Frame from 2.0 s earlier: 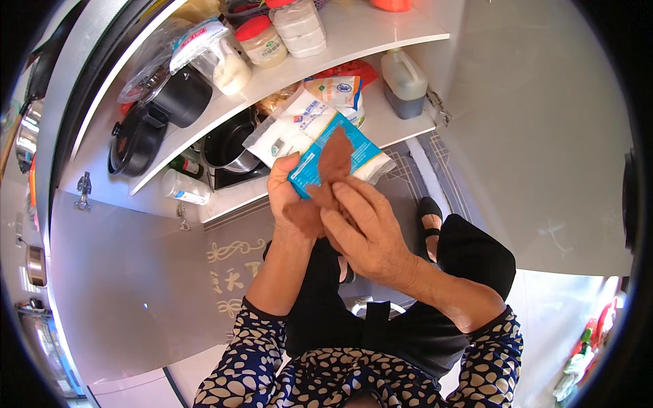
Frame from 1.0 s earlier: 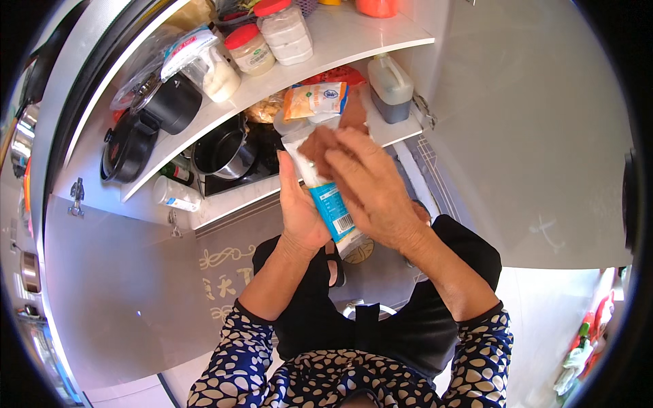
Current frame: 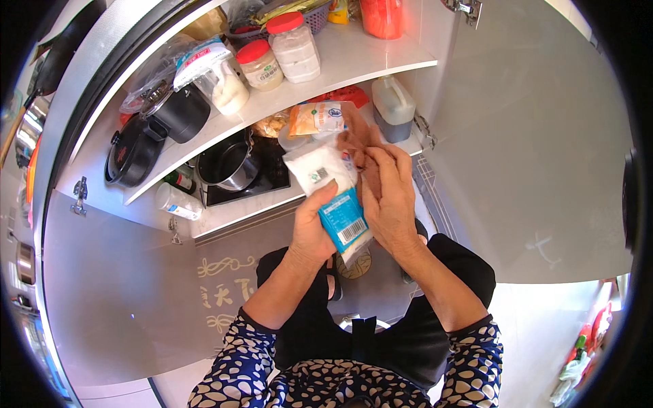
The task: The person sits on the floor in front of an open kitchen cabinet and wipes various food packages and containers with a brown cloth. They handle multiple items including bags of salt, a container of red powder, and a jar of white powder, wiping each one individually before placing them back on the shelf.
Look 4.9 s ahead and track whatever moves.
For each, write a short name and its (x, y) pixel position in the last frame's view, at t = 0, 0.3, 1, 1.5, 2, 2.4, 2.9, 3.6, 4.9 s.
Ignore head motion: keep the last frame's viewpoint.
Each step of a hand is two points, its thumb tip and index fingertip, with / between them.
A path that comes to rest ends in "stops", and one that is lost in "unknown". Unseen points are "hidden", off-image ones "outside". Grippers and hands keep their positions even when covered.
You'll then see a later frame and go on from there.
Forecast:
blue and white salt bag: (335, 199) (323, 184) (330, 194) (315, 201) (323, 230) (308, 222) (335, 194) (356, 181) (331, 206)
brown cloth: (357, 148) (387, 216) (376, 210) (376, 231) (315, 184) (307, 189) (374, 199) (308, 173) (378, 50)
left hand: (329, 185)/(345, 162) (300, 174)/(324, 153) (293, 161)/(321, 163) (268, 164)/(296, 161) (324, 181)/(343, 177) (308, 177)/(323, 173) (291, 163)/(339, 159) (276, 171)/(321, 155) (323, 208)/(330, 192)
right hand: (369, 174)/(374, 149) (368, 190)/(369, 174) (361, 197)/(364, 172) (375, 235)/(365, 200) (332, 196)/(327, 162) (329, 214)/(323, 188) (360, 195)/(366, 172) (325, 226)/(311, 205) (382, 57)/(383, 51)

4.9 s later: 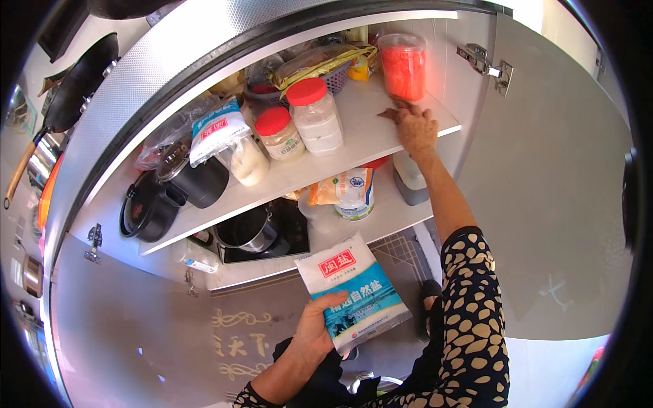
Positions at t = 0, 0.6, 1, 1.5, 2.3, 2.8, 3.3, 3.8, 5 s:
blue and white salt bag: (353, 292) (351, 284) (355, 287) (362, 284) (365, 280) (387, 194) (384, 118) (374, 120) (375, 127)
brown cloth: (398, 112) (379, 117) (436, 109) (425, 109) (403, 120) (472, 207) (427, 279) (421, 289) (437, 272)
left hand: (345, 296)/(352, 276) (345, 296)/(349, 277) (347, 296)/(348, 278) (356, 292)/(357, 273) (360, 283)/(360, 264) (383, 192)/(369, 175) (383, 113)/(367, 110) (404, 131)/(393, 105) (331, 191)/(334, 201)
right hand: (402, 120)/(402, 113) (363, 117)/(362, 114) (430, 116)/(432, 114) (425, 115)/(427, 110) (406, 139)/(401, 133) (491, 226)/(482, 201) (441, 304)/(431, 280) (437, 315)/(428, 290) (453, 297)/(446, 272)

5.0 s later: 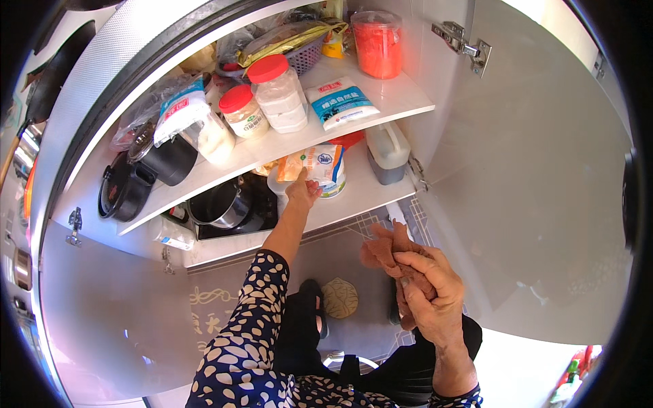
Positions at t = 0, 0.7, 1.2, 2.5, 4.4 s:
orange and white salt bag: (310, 164) (305, 177) (352, 255) (372, 288) (348, 273)
brown cloth: (393, 257) (402, 256) (391, 250) (413, 219) (387, 236)
left hand: (303, 168)/(307, 178) (288, 176)/(292, 170) (333, 243)/(357, 229) (334, 246)/(378, 240) (322, 244)/(354, 227)
right hand: (410, 284)/(401, 258) (416, 279)/(408, 255) (413, 276)/(405, 256) (415, 225)/(420, 214) (385, 240)/(393, 217)

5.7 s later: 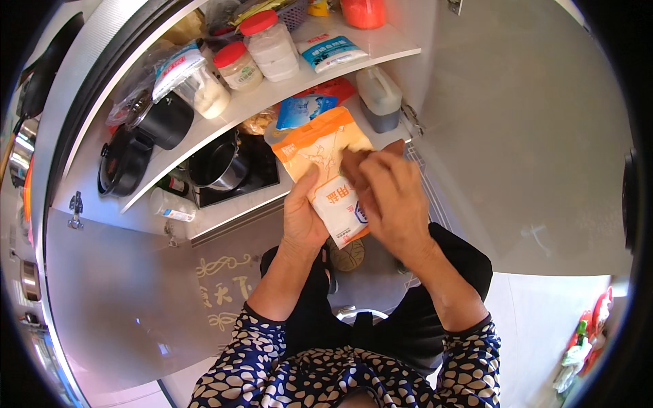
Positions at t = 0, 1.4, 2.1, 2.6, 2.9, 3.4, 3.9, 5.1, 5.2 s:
orange and white salt bag: (333, 175) (310, 205) (341, 197) (333, 222) (324, 215) (321, 223) (315, 207) (311, 203) (308, 206)
brown cloth: (362, 166) (344, 211) (361, 216) (375, 171) (324, 203) (348, 165) (377, 214) (372, 187) (356, 182)
left hand: (306, 164)/(326, 141) (269, 159)/(346, 139) (315, 164)/(365, 155) (315, 162)/(370, 153) (306, 160)/(360, 148) (306, 169)/(358, 147) (294, 166)/(348, 153) (280, 164)/(329, 141) (277, 165)/(325, 140)
right hand: (365, 190)/(366, 165) (346, 243)/(334, 214) (308, 250)/(292, 226) (372, 179)/(370, 148) (310, 240)/(301, 200) (355, 186)/(351, 156) (375, 214)/(366, 190) (376, 191)/(369, 172) (366, 198)/(359, 176)

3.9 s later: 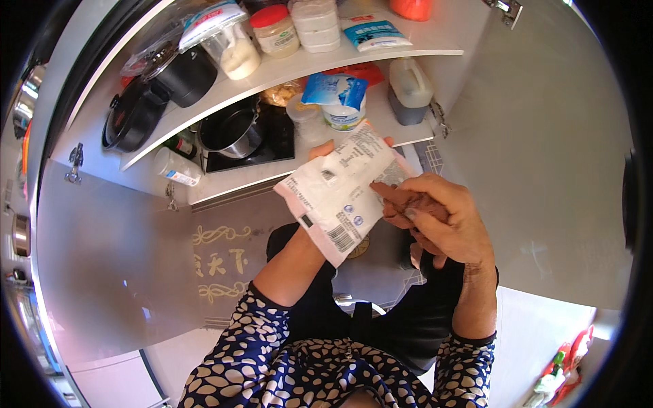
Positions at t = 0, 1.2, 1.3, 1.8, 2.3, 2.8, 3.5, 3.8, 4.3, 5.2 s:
orange and white salt bag: (343, 189) (339, 184) (336, 186) (326, 181) (316, 176) (359, 181) (338, 185) (365, 181) (406, 198) (387, 196)
brown cloth: (410, 207) (407, 178) (392, 169) (375, 218) (344, 237) (337, 173) (377, 193) (407, 205) (447, 250) (403, 167)
left hand: (329, 141)/(386, 139) (314, 137)/(368, 122) (309, 137)/(364, 121) (293, 137)/(350, 120) (283, 135)/(333, 112) (340, 147)/(373, 127) (312, 143)/(365, 128) (342, 146)/(373, 142) (370, 208)/(389, 171) (391, 224)/(401, 188)
right hand: (407, 206)/(403, 180) (410, 183)/(407, 162) (398, 188)/(397, 165) (382, 227)/(370, 206) (358, 246)/(343, 226) (337, 225)/(321, 202) (370, 230)/(356, 211) (399, 211)/(398, 189) (459, 175)/(451, 158) (410, 171)/(417, 150)

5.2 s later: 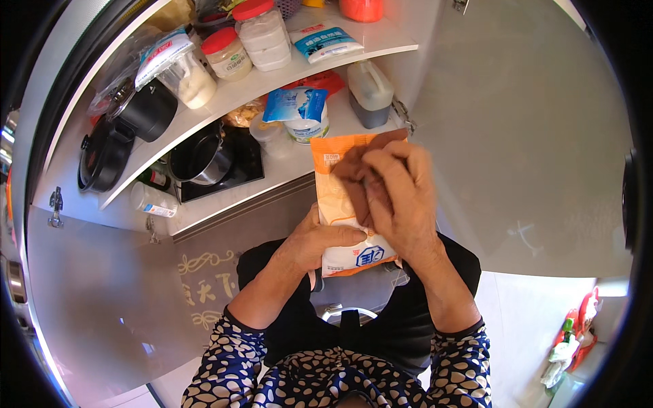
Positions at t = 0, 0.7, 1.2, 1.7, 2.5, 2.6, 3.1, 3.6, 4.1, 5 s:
orange and white salt bag: (352, 206) (334, 195) (324, 183) (336, 188) (348, 205) (352, 206) (356, 202) (337, 190) (337, 201) (327, 184)
brown cloth: (362, 175) (400, 212) (384, 180) (395, 165) (354, 164) (379, 156) (321, 181) (338, 197) (325, 169) (385, 160)
left hand: (359, 234)/(367, 196) (309, 217)/(337, 182) (298, 204)/(328, 167) (322, 207)/(341, 174) (355, 235)/(359, 182) (355, 236)/(359, 183) (359, 229)/(353, 175) (294, 169)/(337, 155) (271, 168)/(335, 161) (316, 185)/(326, 154)
right hand: (371, 178)/(374, 156) (382, 194)/(373, 160) (388, 180)/(386, 146) (410, 178)/(404, 142) (357, 189)/(351, 148) (377, 175)/(378, 138) (342, 200)/(327, 160) (337, 220)/(324, 193) (328, 195)/(311, 166) (377, 173)/(375, 146)

